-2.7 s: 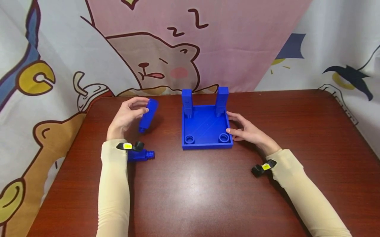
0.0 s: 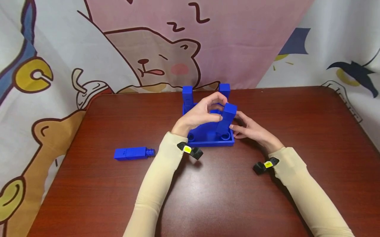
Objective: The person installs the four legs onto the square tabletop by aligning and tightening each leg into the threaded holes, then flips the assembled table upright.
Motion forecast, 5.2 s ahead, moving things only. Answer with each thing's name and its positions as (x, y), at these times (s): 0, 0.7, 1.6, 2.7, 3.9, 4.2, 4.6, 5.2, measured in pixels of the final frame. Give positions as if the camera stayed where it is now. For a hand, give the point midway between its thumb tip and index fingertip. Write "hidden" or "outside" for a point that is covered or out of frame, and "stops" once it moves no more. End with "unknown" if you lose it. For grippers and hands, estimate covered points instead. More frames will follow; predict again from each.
blue square table leg: (227, 119) (229, 124) stops
left hand: (229, 112) (232, 117) (236, 119) (235, 115) (238, 114) (237, 117) (235, 113) (238, 113)

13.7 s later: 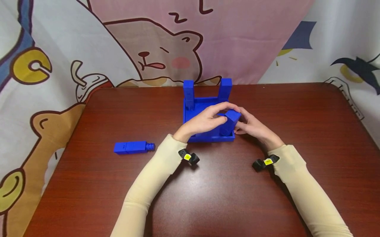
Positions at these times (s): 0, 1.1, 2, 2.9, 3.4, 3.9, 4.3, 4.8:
left hand: (238, 115) (237, 118) (237, 116) (238, 115) (237, 114) (217, 113) (204, 115) (174, 120)

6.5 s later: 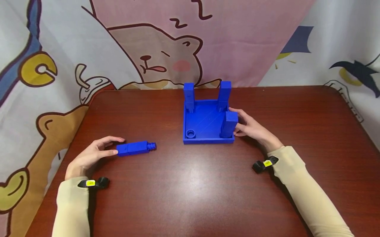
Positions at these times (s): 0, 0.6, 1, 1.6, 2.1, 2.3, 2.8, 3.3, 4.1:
blue square table leg: (135, 148) (134, 148) (132, 143) (130, 137) (146, 130) (154, 128) (169, 121) (184, 121) (190, 124)
left hand: (125, 146) (126, 148) (121, 141) (120, 128) (141, 119) (151, 116) (169, 108) (187, 109) (199, 116)

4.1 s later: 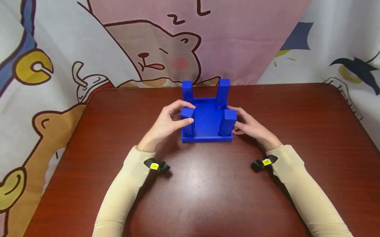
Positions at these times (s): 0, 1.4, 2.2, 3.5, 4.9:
left hand: (198, 114) (190, 111) stops

